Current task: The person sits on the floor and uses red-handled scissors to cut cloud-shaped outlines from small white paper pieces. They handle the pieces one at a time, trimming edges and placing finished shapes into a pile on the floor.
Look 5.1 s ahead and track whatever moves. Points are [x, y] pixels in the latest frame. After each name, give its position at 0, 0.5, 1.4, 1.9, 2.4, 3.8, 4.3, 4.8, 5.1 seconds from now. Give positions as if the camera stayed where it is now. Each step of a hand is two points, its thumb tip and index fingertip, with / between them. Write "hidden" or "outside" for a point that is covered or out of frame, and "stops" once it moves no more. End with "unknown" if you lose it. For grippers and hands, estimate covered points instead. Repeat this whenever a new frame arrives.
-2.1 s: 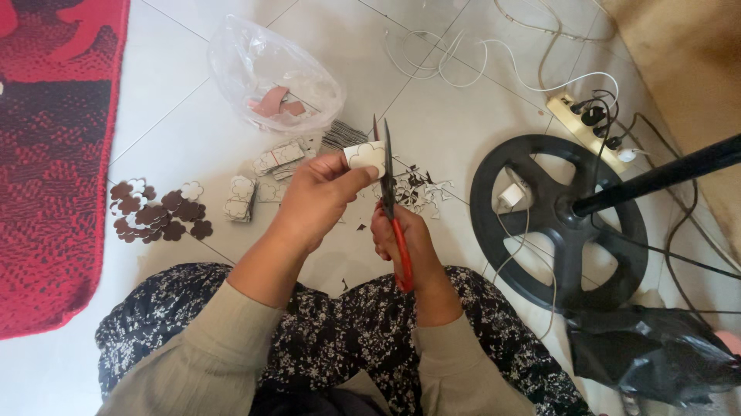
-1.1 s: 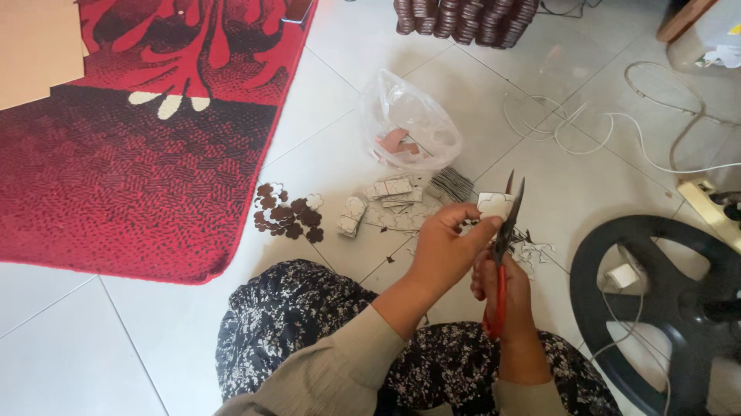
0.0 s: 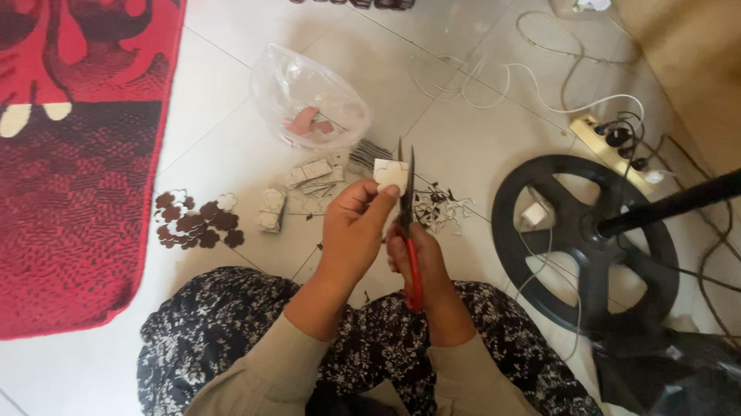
white flower-shaped paper piece: [391, 174] [389, 176] [391, 180] [391, 178] [385, 184] [391, 195] [391, 197] [394, 203] [400, 205]
left hand: [391, 191]/[394, 198] [392, 191]/[392, 201] [395, 195]/[397, 202] [393, 194]/[395, 204] [387, 191]/[387, 189] [394, 198]/[395, 196] [393, 198]/[396, 196] [397, 205]/[397, 205] [400, 205]/[400, 210]
right hand: [392, 235]/[387, 234] [392, 234]/[388, 236] [399, 238]/[388, 238] [400, 235]/[393, 242] [396, 243]/[391, 249] [403, 238]/[392, 244] [406, 245]/[385, 239] stops

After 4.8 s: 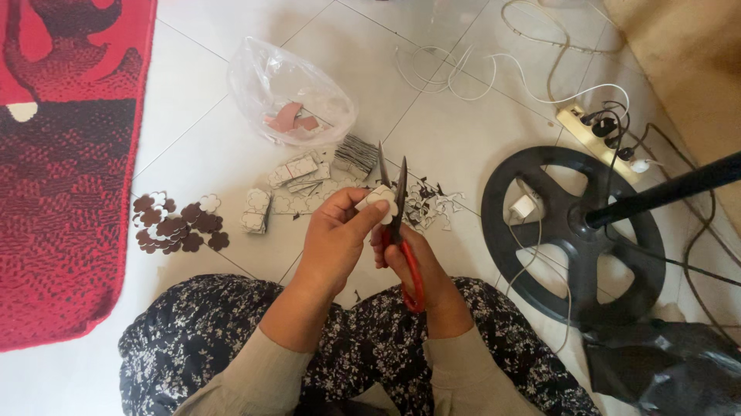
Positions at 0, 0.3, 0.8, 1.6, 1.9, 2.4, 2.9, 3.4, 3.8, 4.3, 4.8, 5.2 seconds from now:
red-handled scissors: [395, 229] [395, 229] [400, 226] [397, 228] [396, 227] [395, 226] [397, 222] [403, 216] [431, 205] [437, 206] [380, 228] [385, 227]
white flower-shaped paper piece: [379, 202] [385, 204] [388, 204] [382, 204] [379, 203] [374, 201] [368, 187] [375, 193] [392, 204] [394, 210] [359, 183] [365, 185]
left hand: [381, 204]/[381, 204] [384, 205]/[384, 209] [389, 208]/[383, 213] [381, 207]/[378, 210] [379, 208]/[376, 209] [375, 205]/[372, 205] [370, 196]/[368, 192] [377, 200]/[378, 204] [392, 214]/[385, 212] [392, 215]/[389, 220] [359, 194]/[360, 201] [365, 195]/[363, 205]
right hand: [390, 248]/[373, 242] [393, 247]/[372, 236] [385, 238]/[375, 218] [384, 242]/[380, 240] [384, 240]/[383, 241] [385, 242]/[389, 247] [386, 234]/[377, 237] [389, 222]/[383, 225] [409, 213]/[405, 219] [413, 213]/[409, 216] [367, 238]/[363, 240] [374, 235]/[365, 235]

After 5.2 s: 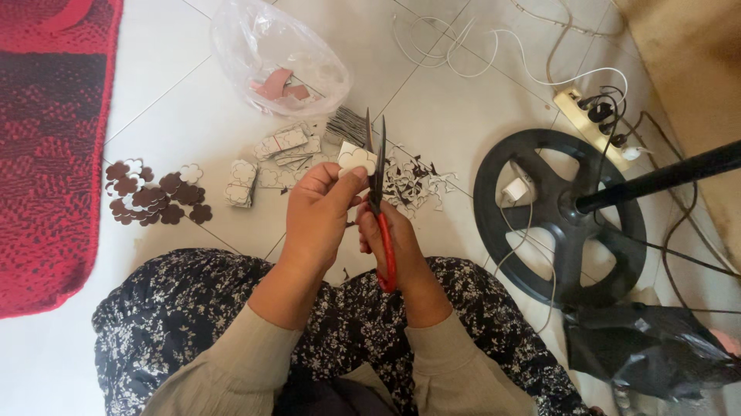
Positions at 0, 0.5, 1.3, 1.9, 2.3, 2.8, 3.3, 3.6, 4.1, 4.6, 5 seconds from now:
red-handled scissors: [376, 205] [380, 203] [395, 192] [400, 189] [396, 192] [387, 198] [386, 198] [385, 199] stops
white flower-shaped paper piece: [358, 159] [361, 158] [372, 152] [380, 151] [378, 148] [367, 148] [363, 146] [361, 146] [359, 146] [360, 151] [364, 158]
left hand: [357, 171]/[355, 181] [363, 170]/[361, 178] [373, 164]/[373, 168] [386, 167]/[386, 170] [382, 165]/[385, 168] [371, 164]/[374, 166] [368, 162]/[371, 164] [365, 163]/[366, 168] [361, 163]/[362, 168] [361, 164]/[364, 167] [364, 171]/[363, 175]
right hand: [365, 213]/[355, 212] [368, 208]/[360, 214] [385, 201]/[380, 212] [391, 194]/[384, 212] [386, 198]/[378, 207] [373, 206]/[368, 212] [372, 207]/[371, 212] [372, 208]/[372, 216] [371, 211]/[372, 219] [374, 216]/[374, 222] [375, 218]/[374, 224]

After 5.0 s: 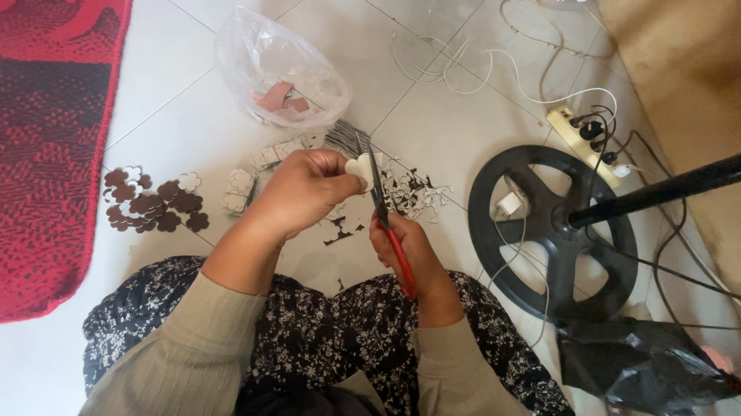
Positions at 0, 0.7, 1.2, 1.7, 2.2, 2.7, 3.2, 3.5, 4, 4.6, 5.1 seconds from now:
red-handled scissors: [382, 216] [381, 214] [382, 215] [391, 217] [392, 215] [389, 217] [389, 215] [396, 207] [390, 209] stops
white flower-shaped paper piece: [361, 170] [364, 174] [368, 179] [377, 187] [381, 188] [373, 189] [368, 183] [374, 176] [371, 171] [368, 166] [357, 161]
left hand: [361, 182]/[360, 186] [366, 184]/[367, 190] [365, 177]/[360, 173] [374, 191]/[365, 187] [378, 192]/[371, 191] [371, 190]/[362, 189] [368, 186]/[361, 179] [383, 187]/[382, 184] [376, 182]/[377, 184] [371, 177]/[376, 177] [361, 172]/[359, 174]
right hand: [371, 228]/[370, 235] [372, 230]/[366, 235] [374, 232]/[367, 238] [388, 234]/[368, 232] [383, 225]/[368, 219] [378, 226]/[373, 234] [380, 227]/[376, 232] [385, 218]/[380, 221] [381, 216]/[373, 221] [379, 217]/[372, 224] [375, 217]/[369, 226]

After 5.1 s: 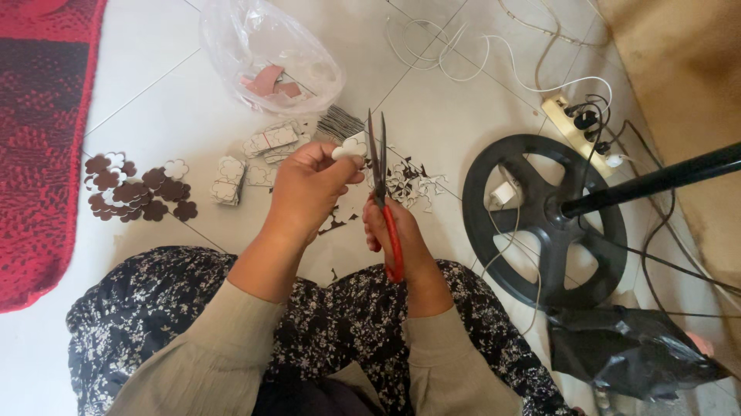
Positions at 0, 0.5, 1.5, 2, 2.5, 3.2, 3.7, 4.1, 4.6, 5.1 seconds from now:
white flower-shaped paper piece: [351, 148] [355, 155] [358, 156] [355, 158] [351, 160] [363, 145] [366, 154] [364, 155] [365, 153] [375, 169]
left hand: [355, 159]/[353, 162] [359, 164]/[361, 166] [362, 163]/[366, 166] [357, 167]/[363, 168] [353, 167]/[357, 173] [365, 157]/[368, 160] [368, 166]/[363, 172] [366, 165]/[365, 170] [368, 157]/[362, 153] [373, 173]/[368, 168]
right hand: [368, 206]/[363, 215] [363, 212]/[358, 214] [367, 209]/[361, 216] [369, 215]/[364, 223] [370, 223]/[366, 229] [374, 213]/[371, 224] [374, 215]/[371, 226] [373, 216]/[370, 225] [375, 216]/[372, 224] [389, 222]/[373, 226]

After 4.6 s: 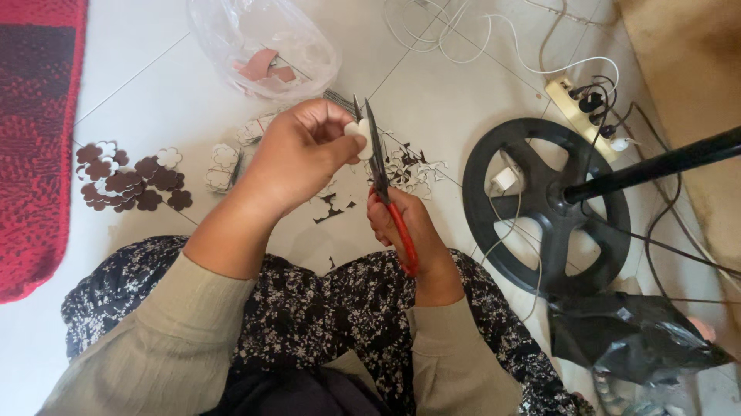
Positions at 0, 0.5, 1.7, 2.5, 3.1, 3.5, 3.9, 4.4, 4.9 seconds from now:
red-handled scissors: [382, 188] [386, 187] [388, 189] [384, 188] [385, 187] [386, 185] [386, 182] [406, 172] [395, 184]
white flower-shaped paper piece: [359, 138] [371, 154] [372, 160] [362, 158] [358, 145] [358, 128] [358, 125] [332, 141] [138, 150]
left hand: [363, 141]/[356, 137] [368, 157]/[363, 153] [369, 162]/[367, 160] [358, 156]/[357, 157] [355, 144]/[354, 144] [363, 139]/[362, 135] [362, 133]/[361, 130] [326, 145]/[329, 137] [144, 137]/[134, 141]
right hand: [371, 202]/[369, 211] [385, 209]/[370, 213] [379, 201]/[371, 206] [374, 203]/[371, 208] [373, 202]/[371, 210] [370, 199]/[372, 210] [370, 197]/[373, 210] [396, 180]/[388, 197] [383, 191]/[384, 209]

